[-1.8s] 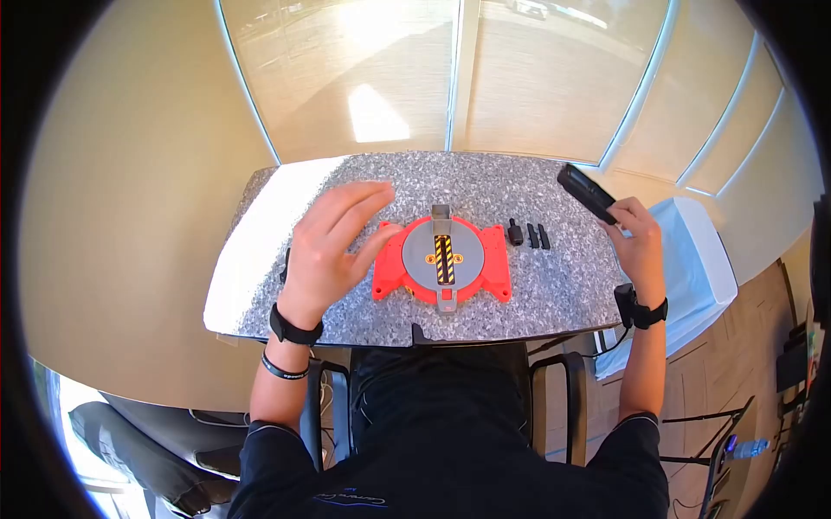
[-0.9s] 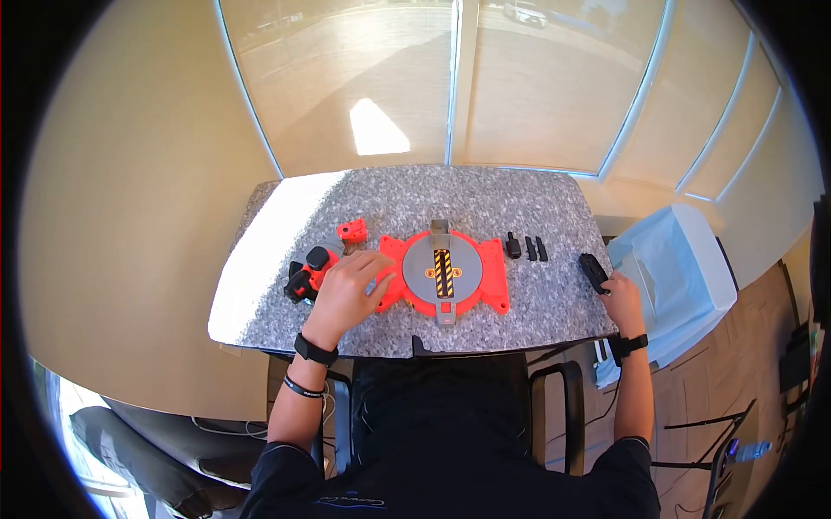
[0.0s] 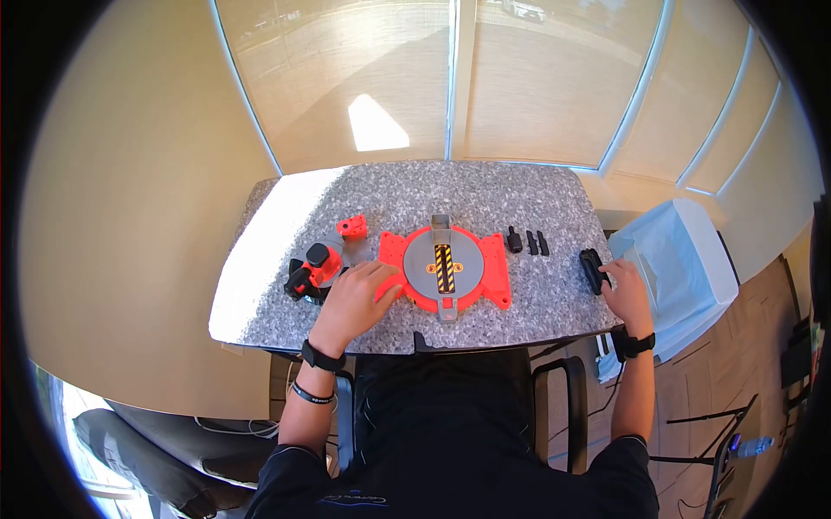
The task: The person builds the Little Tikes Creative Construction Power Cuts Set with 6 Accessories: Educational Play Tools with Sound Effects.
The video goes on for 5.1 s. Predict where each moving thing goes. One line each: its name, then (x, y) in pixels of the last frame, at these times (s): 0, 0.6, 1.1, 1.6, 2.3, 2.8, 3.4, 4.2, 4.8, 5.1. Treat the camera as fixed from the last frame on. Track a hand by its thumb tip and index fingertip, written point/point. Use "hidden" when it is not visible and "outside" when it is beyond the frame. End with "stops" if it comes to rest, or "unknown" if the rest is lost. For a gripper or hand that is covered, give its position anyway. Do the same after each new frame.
black screw-in knob: (514, 241) (514, 241) (514, 241) (514, 241) (515, 242) (513, 246) (478, 301) (455, 342) stops
left hand: (397, 287)/(393, 272) (397, 289)/(392, 276) (390, 288)/(387, 274) (398, 291)/(393, 272) (415, 304)/(422, 273) (417, 306)/(423, 281) stops
right hand: (608, 281)/(604, 269) (577, 257)/(575, 243) (548, 247)/(547, 231) (525, 246)/(522, 231) (518, 248)/(511, 234) (517, 257)/(513, 235) (485, 314)/(477, 293) (463, 354)/(457, 340) (455, 351)/(451, 335) (455, 350)/(450, 332)

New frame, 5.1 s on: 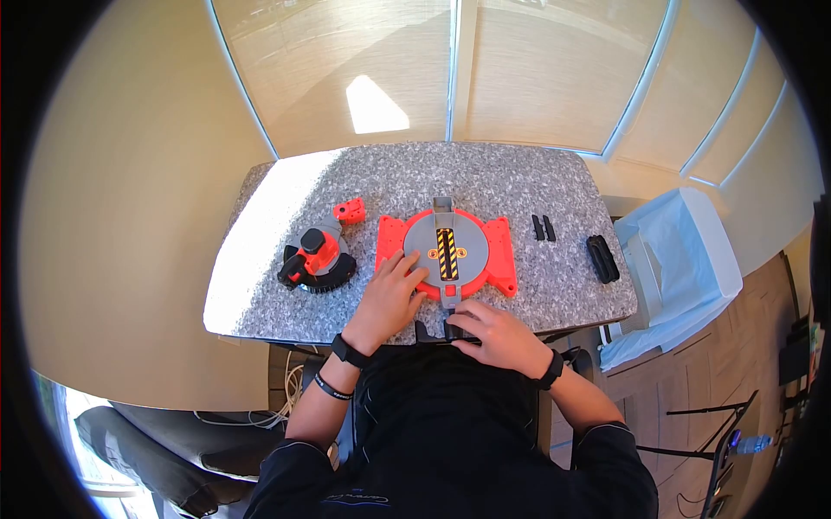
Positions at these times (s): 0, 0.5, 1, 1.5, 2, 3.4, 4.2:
red and gray toy miter saw base: (445, 251) (442, 247) (430, 236) (428, 236) (428, 235) hidden hidden
black screw-in knob: (454, 328) (464, 318) (474, 294) stops
right hand: (459, 341)/(454, 321) (471, 330)/(456, 310) (486, 302)/(470, 284) (483, 301)/(471, 281) (469, 299)/(474, 277) (469, 289)/(471, 274) (470, 290)/(472, 275)

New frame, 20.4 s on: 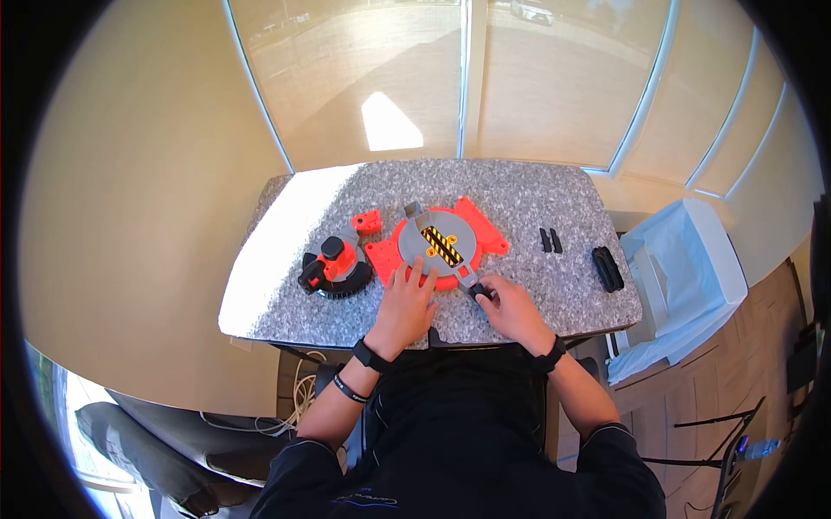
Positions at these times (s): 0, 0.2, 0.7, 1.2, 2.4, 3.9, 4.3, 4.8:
red and gray toy miter saw base: (441, 247) (442, 246) (441, 247) (446, 249) (460, 264) stops
black screw-in knob: (479, 292) (480, 292) (480, 294) (478, 302) (468, 327) stops
left hand: (433, 304)/(433, 267) (429, 301)/(430, 263) (414, 293)/(395, 250) (407, 292)/(401, 253) (404, 288)/(416, 258) unknown
right hand: (479, 295)/(482, 280) (478, 295)/(482, 279) (506, 272)/(510, 257) (512, 268)/(514, 251) (513, 283)/(515, 268) (560, 241)/(568, 232) stops

